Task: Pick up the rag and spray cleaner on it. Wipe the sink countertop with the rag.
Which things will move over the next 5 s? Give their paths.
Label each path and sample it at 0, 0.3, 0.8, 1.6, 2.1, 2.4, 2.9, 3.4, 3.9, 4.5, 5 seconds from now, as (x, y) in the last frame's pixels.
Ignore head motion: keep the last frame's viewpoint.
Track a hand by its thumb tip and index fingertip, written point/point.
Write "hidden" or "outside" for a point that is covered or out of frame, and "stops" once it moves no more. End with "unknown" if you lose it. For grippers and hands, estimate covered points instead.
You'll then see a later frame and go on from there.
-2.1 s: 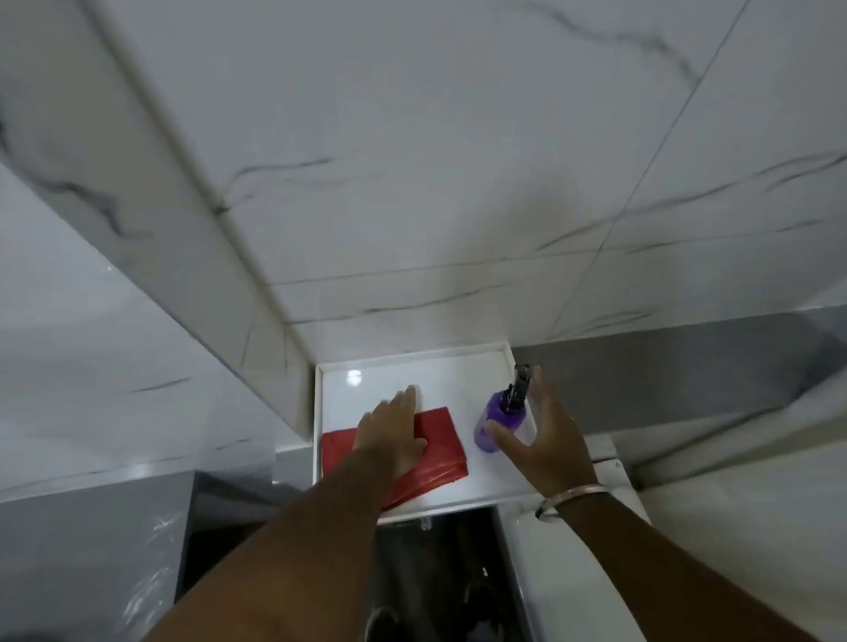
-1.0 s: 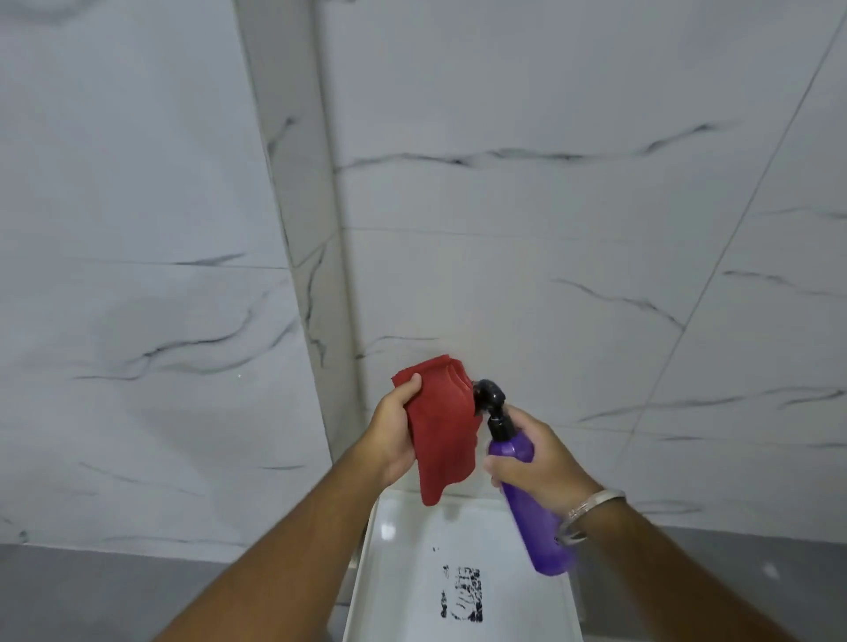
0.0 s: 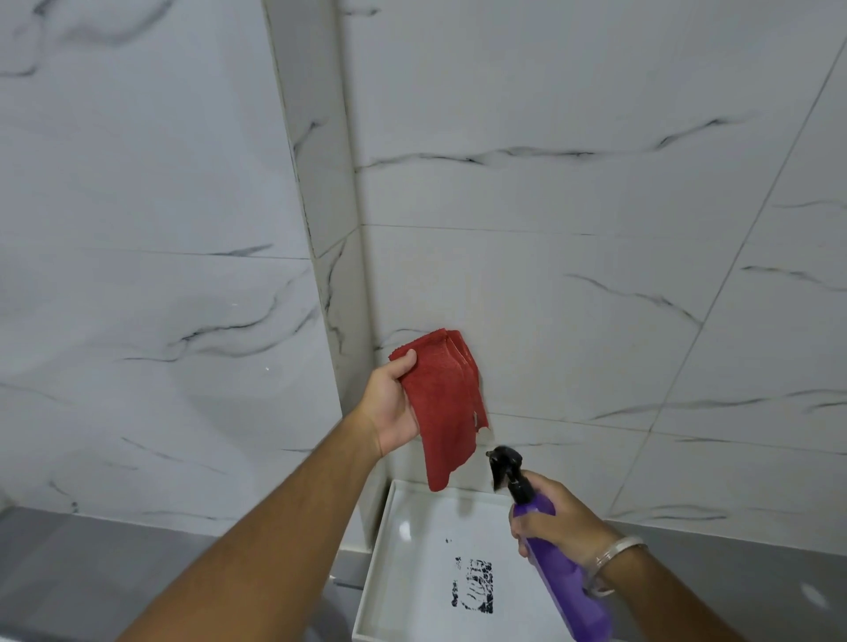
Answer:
red rag: (445, 400) (446, 404) (441, 410) (397, 465) (357, 506) (247, 532) (179, 583) (229, 572) (181, 625) outside (209, 630)
purple spray bottle: (552, 553) (549, 546) (528, 480) (544, 563) (541, 558) (541, 558) hidden hidden hidden hidden hidden
left hand: (421, 357)/(453, 367) (423, 360)/(454, 369) (407, 360)/(451, 374) (358, 422)/(393, 420) (310, 464)/(356, 463) (166, 507)/(211, 493) (121, 583)/(119, 580) (74, 577)/(70, 573) (66, 578)/(64, 569) stops
right hand: (511, 527)/(503, 498) (509, 513)/(501, 484) (488, 447)/(478, 420) (516, 545)/(531, 531) (418, 621)/(433, 554) (283, 559)/(285, 526) (212, 571)/(199, 558) (251, 600)/(249, 565) outside/(149, 626) outside (216, 639)/(187, 613)

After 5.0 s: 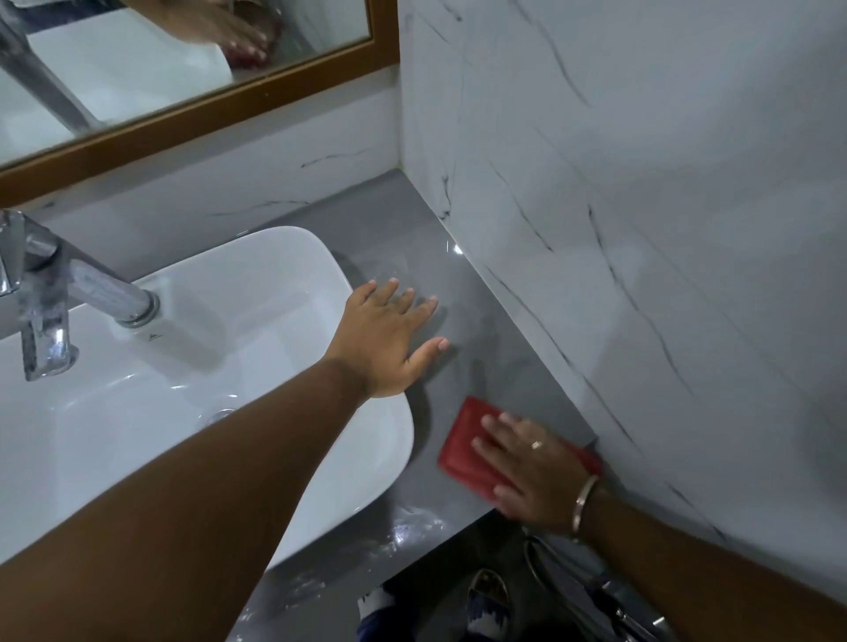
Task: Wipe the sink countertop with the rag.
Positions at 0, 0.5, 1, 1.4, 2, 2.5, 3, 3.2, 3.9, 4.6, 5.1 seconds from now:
red rag: (496, 454) (505, 447) (506, 424) (445, 482) (415, 508) (290, 595) (255, 626) outside (375, 547) outside (237, 633)
left hand: (440, 333)/(427, 300) (441, 337)/(428, 301) (440, 339)/(430, 293) (324, 498)/(292, 427) outside/(51, 557) outside/(43, 548) (49, 640)/(52, 555) (49, 640)/(51, 555) (48, 641)/(59, 556) outside/(39, 555) outside
right hand: (500, 474)/(488, 421) (499, 476)/(486, 423) (493, 442)/(486, 394) (397, 523)/(412, 455) (369, 549)/(383, 490) (286, 634)/(292, 573) (201, 641)/(223, 575) outside (385, 593)/(370, 525) outside outside/(241, 599)

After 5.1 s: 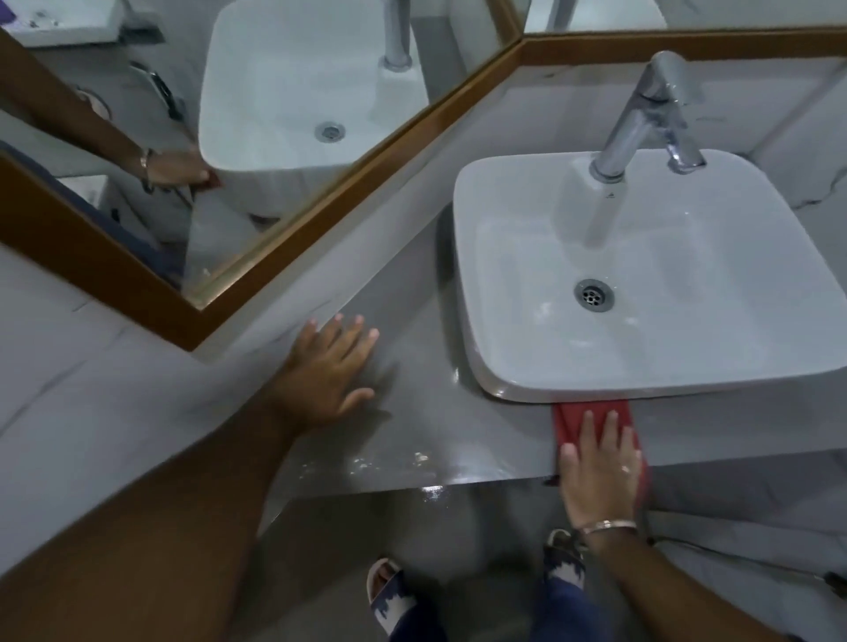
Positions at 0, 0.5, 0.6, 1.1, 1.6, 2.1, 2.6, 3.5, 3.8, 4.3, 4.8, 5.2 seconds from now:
red rag: (597, 439) (458, 459) (475, 429) (434, 428) (405, 437) (413, 454) (363, 414) (281, 457) (260, 471) (261, 476) (271, 469) (287, 441)
left hand: (371, 385)/(366, 333) (347, 376)/(359, 344) (348, 378)/(364, 346) (345, 375)/(364, 344) (347, 375)/(364, 345) (349, 374)/(363, 343) (103, 408)/outside outside outside outside outside outside
right hand: (568, 445)/(591, 420) (445, 482)/(437, 431) (448, 434)/(454, 392) (405, 453)/(394, 413) (388, 464)/(375, 421) (427, 484)/(395, 452) (336, 439)/(326, 402) (275, 483)/(236, 468) (261, 505)/(224, 480) (265, 506)/(250, 466) (267, 510)/(247, 473) (280, 477)/(251, 443)

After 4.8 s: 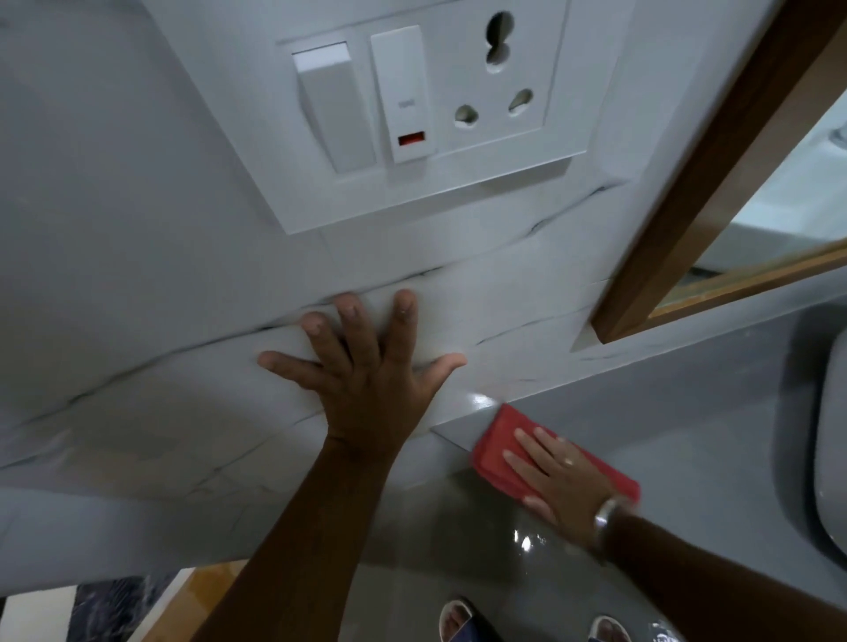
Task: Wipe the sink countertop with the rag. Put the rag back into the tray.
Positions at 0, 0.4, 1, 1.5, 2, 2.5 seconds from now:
red rag: (543, 463) (564, 448) (656, 508) (665, 521) (680, 555) outside
left hand: (468, 343)/(392, 286) (468, 346)/(392, 288) (474, 347)/(398, 283) (625, 477)/(614, 415) (646, 509)/(649, 497) outside
right hand: (528, 496)/(516, 453) (547, 475)/(528, 429) (647, 559)/(607, 504) (724, 497)/(708, 444) (759, 575)/(749, 561) outside

